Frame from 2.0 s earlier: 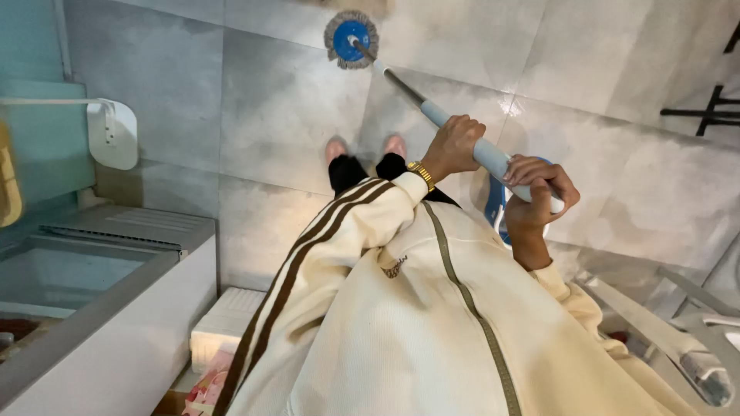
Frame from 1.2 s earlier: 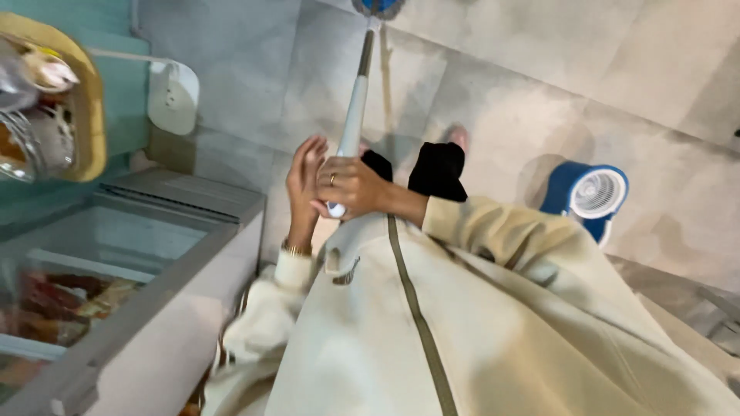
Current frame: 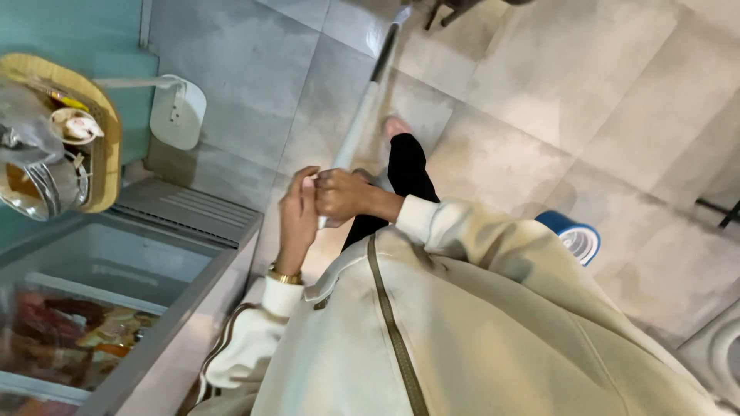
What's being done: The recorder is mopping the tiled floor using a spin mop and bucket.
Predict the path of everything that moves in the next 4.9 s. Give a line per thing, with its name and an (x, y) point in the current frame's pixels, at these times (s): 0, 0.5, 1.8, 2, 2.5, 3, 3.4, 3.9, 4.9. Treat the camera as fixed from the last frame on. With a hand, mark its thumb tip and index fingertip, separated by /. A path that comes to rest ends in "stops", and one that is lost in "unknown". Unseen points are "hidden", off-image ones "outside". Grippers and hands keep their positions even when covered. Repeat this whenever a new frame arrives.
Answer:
spin mop with blue head: (373, 83) (345, 109) (338, 53) (320, 121) (311, 110) (270, 131) (265, 125) (298, 135) outside
left hand: (307, 179)/(315, 168) (294, 246)/(303, 233) (312, 280)/(293, 262) (300, 287)/(285, 268) (284, 299)/(271, 279) (305, 281)/(283, 268) (344, 245)/(316, 231) (380, 174)/(362, 148) (293, 39)/(287, 29)
right hand: (322, 215)/(325, 204) (301, 246)/(294, 233) (375, 144)/(372, 138) (348, 217)/(340, 212) (381, 198)/(373, 194) (302, 236)/(301, 221) (336, 206)/(327, 204) (385, 218)/(387, 213) (269, 70)/(276, 77)

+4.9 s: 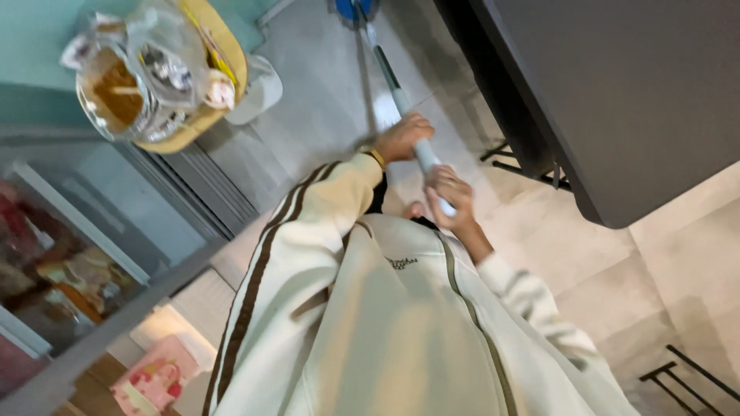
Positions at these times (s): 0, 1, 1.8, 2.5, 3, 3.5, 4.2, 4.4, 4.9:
spin mop with blue head: (398, 92) (377, 85) (342, 89) (481, 172) (421, 206) (376, 244) (305, 218) (289, 232) (315, 216)
left hand: (424, 148)/(426, 141) (434, 145)/(435, 128) (399, 135)/(390, 129) (496, 218)/(502, 213) (447, 234)/(442, 229) (416, 247)/(406, 250) (353, 214)/(352, 208) (340, 231)/(338, 227) (353, 236)/(352, 232)
right hand: (431, 189)/(431, 196) (476, 165)/(467, 172) (425, 165)/(420, 170) (511, 288)/(504, 289) (470, 317)/(466, 316) (450, 331)/(452, 334) (390, 259)/(387, 261) (360, 287)/(362, 292) (331, 327)/(329, 329)

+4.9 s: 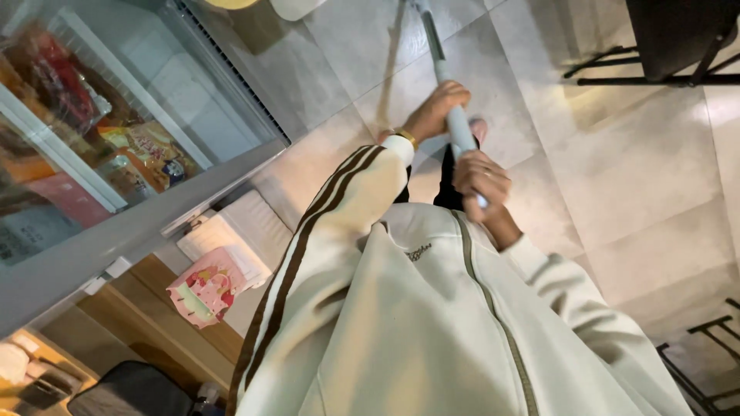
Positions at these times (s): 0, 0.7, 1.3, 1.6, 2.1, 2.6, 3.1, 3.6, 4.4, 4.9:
spin mop with blue head: (439, 64) (371, 143) (398, 113) (407, 71) (431, 101) (464, 133) (508, 128) (541, 239) (576, 275) (594, 267)
left hand: (461, 113)/(464, 105) (423, 160)/(415, 159) (432, 147)/(421, 148) (416, 128)/(413, 110) (414, 162)/(427, 120) (427, 179)/(439, 127) (447, 204)/(481, 176) (493, 268)/(527, 253) (498, 269)/(526, 242) (499, 272)/(529, 241)
right hand: (467, 188)/(467, 189) (480, 208)/(473, 217) (405, 241)/(403, 242) (382, 194)/(382, 190) (400, 204)/(406, 206) (408, 230)/(412, 231) (452, 223)/(455, 215) (498, 316)/(504, 320) (536, 331)/(542, 337) (539, 319)/(546, 321)

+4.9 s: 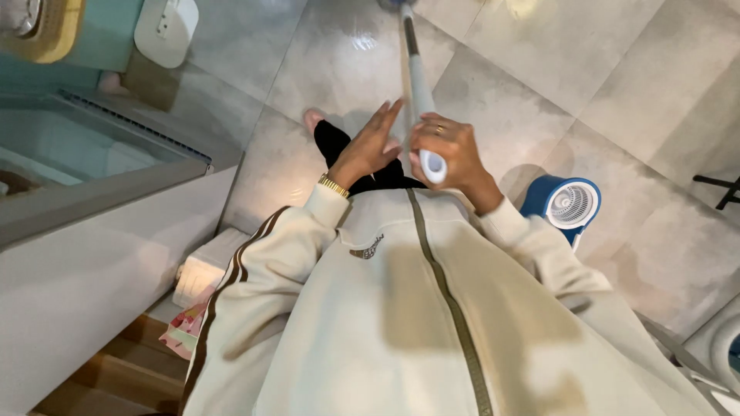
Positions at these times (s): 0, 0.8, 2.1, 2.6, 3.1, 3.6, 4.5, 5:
spin mop with blue head: (414, 58) (354, 73) (365, 116) (270, 127) (203, 147) (119, 76) outside outside
small wood-topped side table with food trash: (35, 23) (35, 23) (35, 23) (35, 23) (35, 23) (35, 23) (35, 23) outside
left hand: (399, 151)/(398, 99) (393, 108)/(390, 95) (465, 141)/(461, 123) (338, 158)/(338, 149) (293, 178)/(281, 164) (223, 76)/(202, 68) outside outside
right hand: (413, 155)/(418, 151) (433, 133)/(427, 145) (465, 154)/(454, 128) (356, 181)/(331, 157) (268, 211)/(241, 179) (164, 77)/(162, 60) outside outside

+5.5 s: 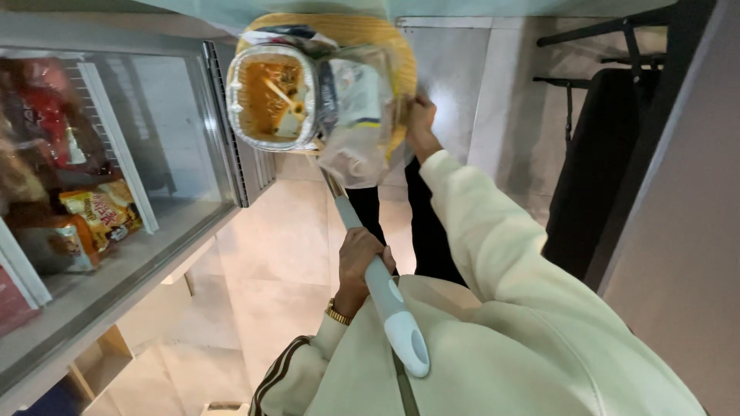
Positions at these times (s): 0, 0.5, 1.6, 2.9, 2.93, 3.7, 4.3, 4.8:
spin mop with blue head: (342, 200) (364, 194) (392, 176) (290, 336) (290, 334) (309, 353) outside (342, 400)
small wood-topped side table with food trash: (326, 87) (413, 94) (482, 49) hidden hidden hidden hidden hidden
left hand: (389, 243)/(384, 251) (415, 237)/(407, 247) (444, 220)/(434, 231) (336, 359)/(324, 362) (333, 356)/(323, 360) (336, 372)/(336, 367) outside (360, 411)/(368, 408)
right hand: (407, 95)/(404, 92) (507, 95)/(505, 93) (603, 78)/(609, 69) outside outside outside outside outside

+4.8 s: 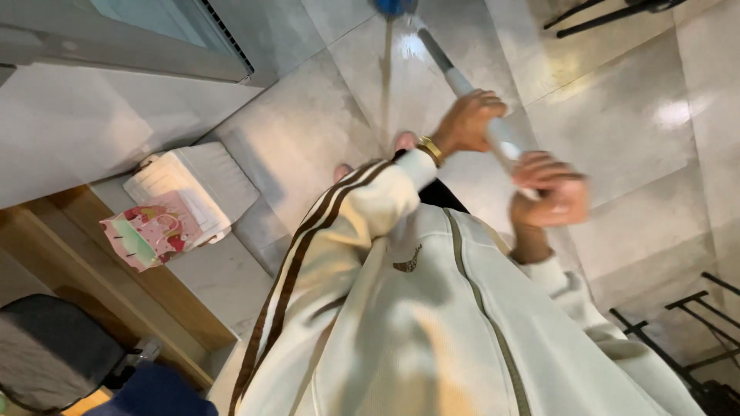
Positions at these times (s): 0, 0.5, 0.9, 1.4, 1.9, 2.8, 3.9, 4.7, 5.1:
spin mop with blue head: (452, 73) (335, 132) (326, 201) (267, 201) (244, 210) (286, 187) (342, 214) (316, 248) (311, 257)
left hand: (493, 140)/(499, 117) (395, 175)/(387, 163) (395, 222)/(393, 214) (339, 202)/(332, 201) (316, 205)/(305, 197) (362, 185)/(351, 178) (398, 188)/(392, 194) (370, 214)/(360, 221) (357, 227)/(349, 223)
right hand: (566, 195)/(545, 183) (406, 229)/(403, 230) (448, 274)/(434, 277) (332, 267)/(338, 277) (271, 283)/(301, 283) (329, 263)/(355, 285) (418, 287)/(453, 292) (374, 278)/(405, 287) (409, 273)/(396, 261)

